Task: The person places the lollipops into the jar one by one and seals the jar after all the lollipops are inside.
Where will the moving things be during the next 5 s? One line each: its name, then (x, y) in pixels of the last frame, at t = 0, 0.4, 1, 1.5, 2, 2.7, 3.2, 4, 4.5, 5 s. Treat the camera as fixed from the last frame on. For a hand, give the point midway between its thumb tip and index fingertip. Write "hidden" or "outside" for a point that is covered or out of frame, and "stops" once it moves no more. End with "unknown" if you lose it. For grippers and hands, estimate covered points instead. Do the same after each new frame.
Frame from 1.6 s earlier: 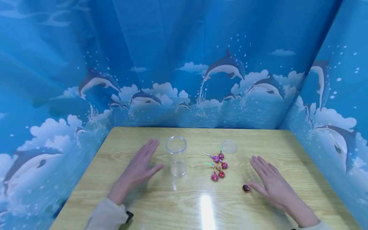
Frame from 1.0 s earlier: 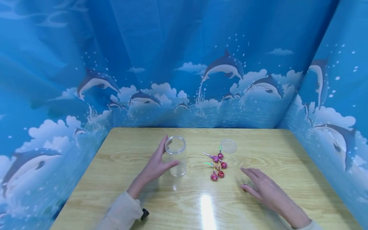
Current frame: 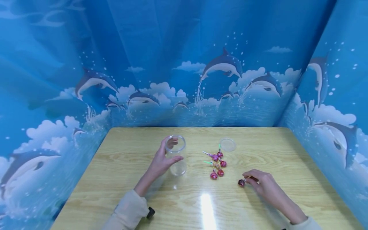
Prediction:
dark-wrapped lollipop: (242, 183) (239, 181) (228, 169) (215, 156) (202, 142) (181, 139) (175, 140) (175, 146) (181, 166) (181, 166)
right hand: (244, 179) (244, 177) (238, 165) (227, 153) (212, 141) (192, 136) (184, 135) (174, 139) (180, 138) (202, 141)

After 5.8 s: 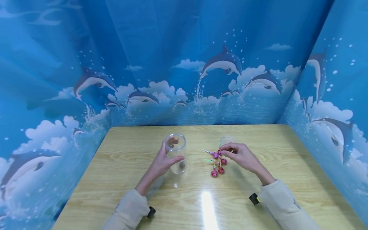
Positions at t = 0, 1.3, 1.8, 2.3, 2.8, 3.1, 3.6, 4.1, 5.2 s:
red lollipop with yellow stick: (221, 171) (221, 170) (219, 169) (216, 162) (211, 151) (206, 143) (193, 135) (181, 133) (182, 143)
right hand: (220, 152) (218, 164) (219, 163) (220, 158) (221, 148) (216, 140) (204, 131) (191, 130) (180, 133)

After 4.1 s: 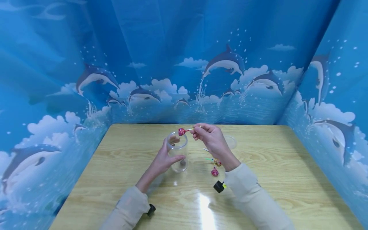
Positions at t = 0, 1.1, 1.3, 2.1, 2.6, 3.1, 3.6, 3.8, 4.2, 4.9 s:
red lollipop with yellow stick: (182, 132) (183, 142) (183, 161) hidden hidden hidden hidden hidden hidden hidden
clear round jar lid: (230, 142) (230, 142) (230, 142) (230, 142) (230, 142) (230, 142) (230, 142) (232, 140) (238, 143) (238, 145)
right hand: (193, 128) (181, 132) (183, 131) (222, 142) (227, 147) (222, 149) (221, 149) (223, 149) (228, 154) (235, 162)

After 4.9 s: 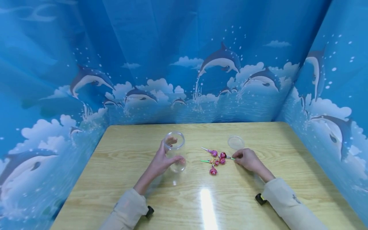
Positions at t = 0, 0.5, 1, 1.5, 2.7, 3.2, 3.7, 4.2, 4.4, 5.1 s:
dark pink lollipop with green stick: (224, 155) (226, 153) (225, 141) (203, 136) (176, 136) (177, 140) (175, 166) stops
right hand: (233, 160) (237, 154) (238, 142) (216, 135) (186, 128) (179, 130) (182, 129) (209, 136) (218, 141) (225, 155)

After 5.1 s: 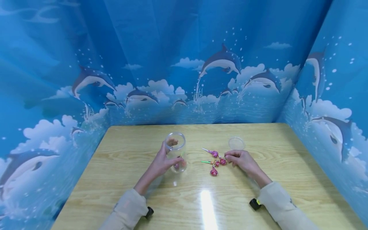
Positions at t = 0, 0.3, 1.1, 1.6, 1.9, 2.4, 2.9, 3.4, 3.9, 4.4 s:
red lollipop with yellow stick: (223, 162) (223, 162) (221, 168) (222, 168) (222, 168) (229, 168) (230, 154) (219, 143) (205, 139) (189, 134)
right hand: (225, 156) (225, 159) (225, 163) (224, 162) (229, 165) (237, 164) (241, 154) (230, 141) (217, 137) (201, 133)

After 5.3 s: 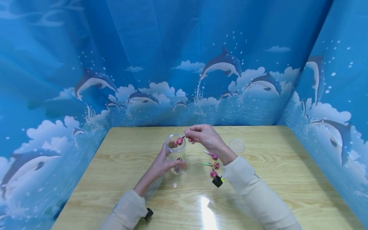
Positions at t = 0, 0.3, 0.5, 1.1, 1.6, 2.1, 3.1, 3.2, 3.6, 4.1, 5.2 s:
red lollipop with yellow stick: (179, 141) (181, 155) (179, 167) hidden hidden hidden hidden hidden hidden hidden hidden
right hand: (184, 133) (182, 133) (184, 132) (202, 135) (213, 142) (217, 151) (218, 157) (218, 157) (214, 151) (212, 150) (227, 157)

